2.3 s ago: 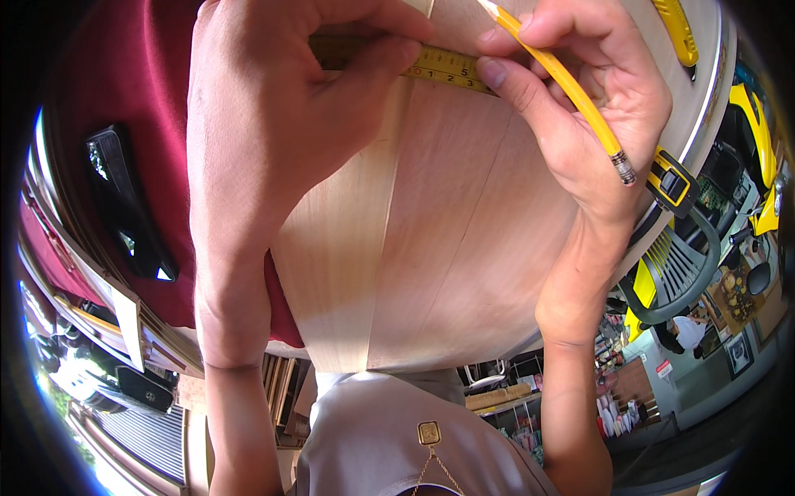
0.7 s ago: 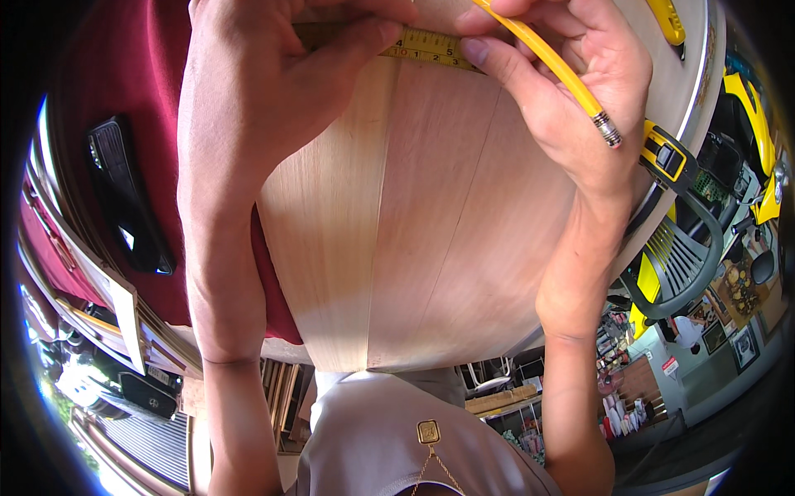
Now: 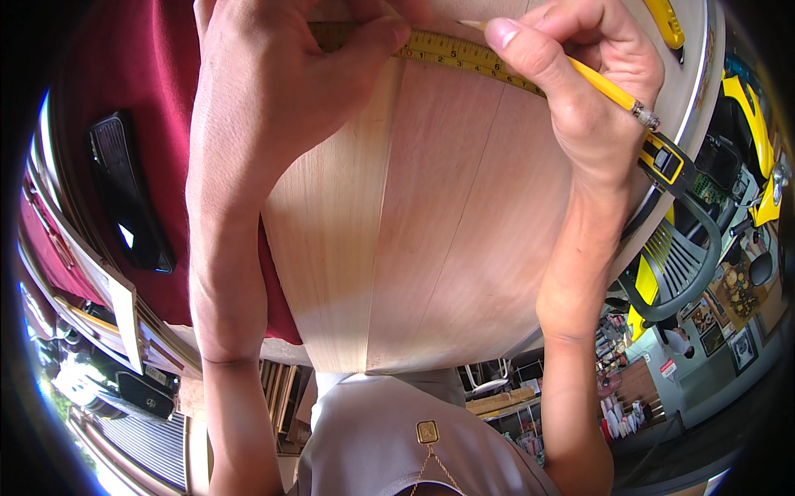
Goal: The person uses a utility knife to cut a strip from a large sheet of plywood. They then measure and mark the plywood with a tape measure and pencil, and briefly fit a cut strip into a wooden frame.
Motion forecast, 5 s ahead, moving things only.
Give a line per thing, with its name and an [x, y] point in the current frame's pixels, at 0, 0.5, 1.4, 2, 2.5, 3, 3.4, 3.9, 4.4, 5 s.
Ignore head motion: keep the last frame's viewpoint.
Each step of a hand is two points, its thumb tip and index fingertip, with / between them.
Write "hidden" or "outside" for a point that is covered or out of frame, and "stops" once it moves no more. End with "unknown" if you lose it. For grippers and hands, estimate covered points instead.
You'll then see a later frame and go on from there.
left hand: [391, 36]/[409, 29] [386, 39]/[424, 27] [384, 34]/[422, 26] [386, 34]/[425, 26] [400, 35]/[442, 27] [395, 35]/[437, 27] [395, 29]/[436, 21] [370, 31]/[410, 29] [385, 35]/[431, 29] [383, 32]/[429, 29]
right hand: [497, 24]/[541, 45] [500, 32]/[543, 65] [495, 33]/[539, 62] [495, 27]/[538, 58] unknown

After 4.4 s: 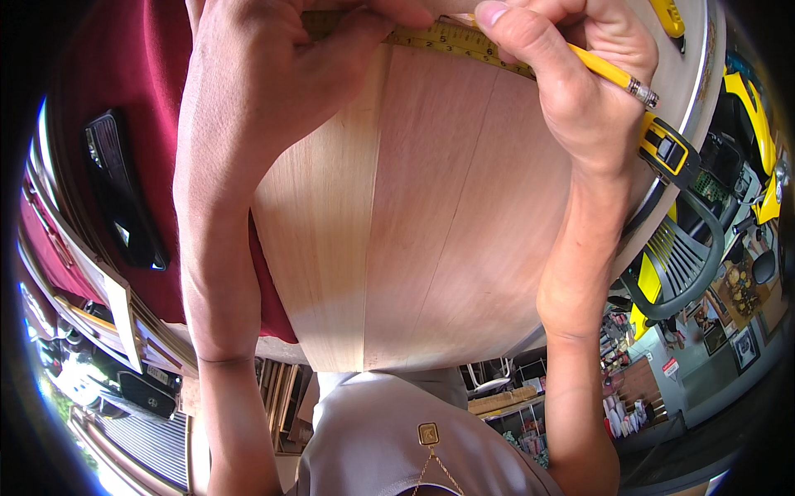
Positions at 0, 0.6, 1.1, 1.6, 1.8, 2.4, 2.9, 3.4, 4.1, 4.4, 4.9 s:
yellow and black tape measure: [668, 150] [669, 149] [668, 148] [668, 149] [667, 148] [643, 128] [631, 293] [566, 383] [605, 338] [640, 321] [635, 328]
yellow pencil: [575, 53] [575, 54] [575, 54] [574, 53] [574, 53] [654, 115] [632, 295] [580, 388] [621, 339] [666, 319] [671, 306]
left hand: [372, 25]/[418, 16] [370, 22]/[416, 17] [369, 21]/[413, 13] [377, 19]/[418, 12] [380, 20]/[415, 12] [363, 8]/outside [339, 206]/[303, 190] [386, 311]/[344, 299] [387, 266]/[331, 260] [403, 278]/[345, 272] [426, 292]/[368, 300]
right hand: [486, 14]/[532, 47] [484, 14]/[529, 43] [485, 14]/[530, 43] [486, 16]/[530, 44] [487, 6]/[524, 36] [570, 96]/[615, 71] [599, 274]/[633, 307] [560, 383]/[578, 384] [604, 336]/[619, 334] [640, 321]/[661, 314] [627, 330]/[660, 310]

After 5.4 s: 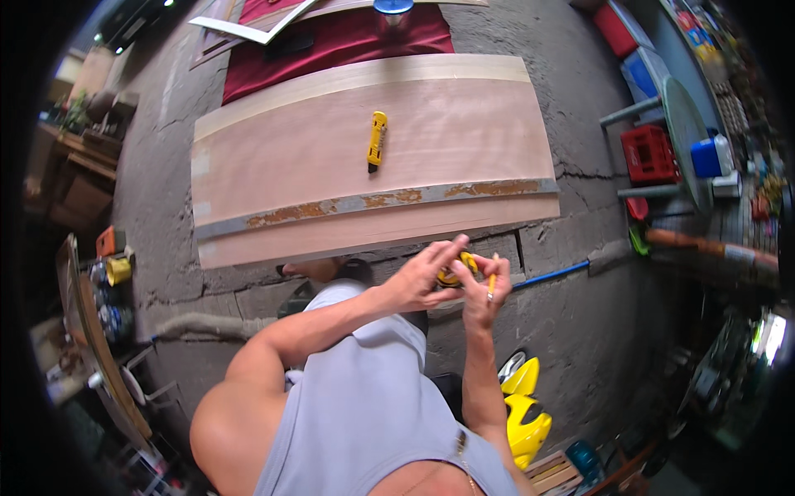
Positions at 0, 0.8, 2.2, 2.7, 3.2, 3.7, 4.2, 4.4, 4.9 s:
yellow and black tape measure: [457, 269] [536, 166] [495, 137] [492, 129] [492, 132] [493, 129] [492, 131] [492, 132] [490, 140]
yellow pencil: [492, 280] [556, 139] [483, 54] [480, 55] [477, 59] [478, 60] [477, 59] [477, 59] [486, 50]
left hand: [460, 298]/[466, 238] [557, 168]/[540, 144] [488, 126]/[484, 160] [482, 124]/[482, 147] stops
right hand: [457, 262]/[482, 271] [541, 155]/[551, 144] [473, 71]/[479, 59] [472, 69]/[477, 60] [471, 75]/[476, 65] [472, 76]/[477, 66] [471, 77]/[477, 66] [471, 76]/[475, 66] [480, 70]/[476, 57]

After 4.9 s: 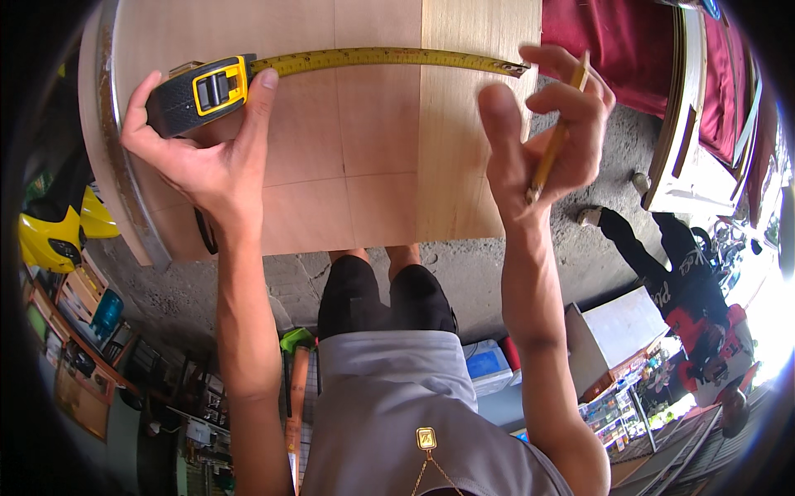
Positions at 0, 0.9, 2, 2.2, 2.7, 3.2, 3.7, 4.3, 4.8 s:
yellow pencil: [559, 129] [466, 129] [455, 122] [450, 121] stops
right hand: [474, 80]/[531, 85] [425, 97]/[457, 111] [418, 90]/[442, 103] stops

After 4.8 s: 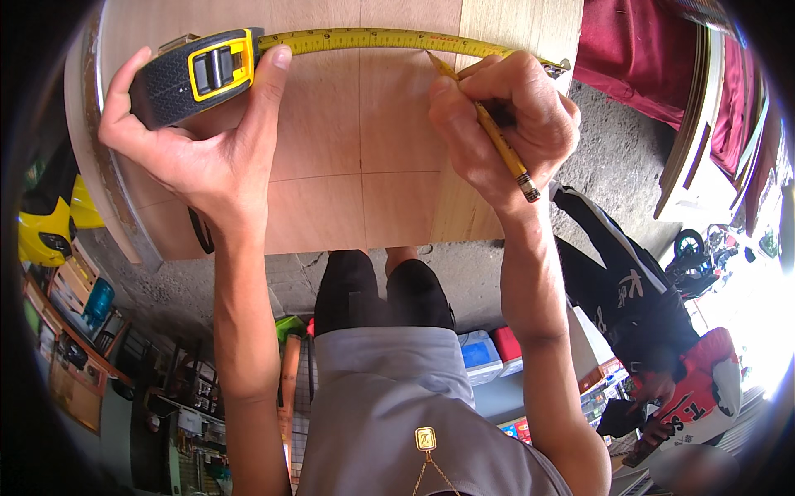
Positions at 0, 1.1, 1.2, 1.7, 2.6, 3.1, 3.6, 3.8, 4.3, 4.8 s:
yellow and black tape measure: [196, 77] [202, 18] [196, 18] [171, 19] [171, 19] [171, 19] [171, 19] [171, 19] hidden hidden
yellow pencil: [487, 123] [194, 64] [194, 64] [194, 64] [194, 64] hidden hidden hidden hidden hidden
black plastic parcel with white label: hidden [624, 419] [624, 419] [624, 419] [614, 381] [578, 444] [169, 425] [139, 413] [79, 364] hidden
left hand: [288, 59]/[155, 52] [241, 35]/outside [237, 34]/outside [251, 243]/[215, 213] [209, 281]/[201, 274] [220, 279]/[212, 266] [185, 374]/[173, 350] [147, 376]/[141, 361] [88, 335]/[88, 327] [45, 307]/[45, 304]
right hand: [436, 82]/[466, 99] [461, 194]/[535, 159] [526, 233]/[592, 220] [596, 378]/[594, 363] [605, 376]/[613, 364] [587, 412]/[596, 395] [178, 376]/[179, 370] [143, 373]/[142, 361] [85, 337]/[82, 324] [41, 303]/[39, 293]

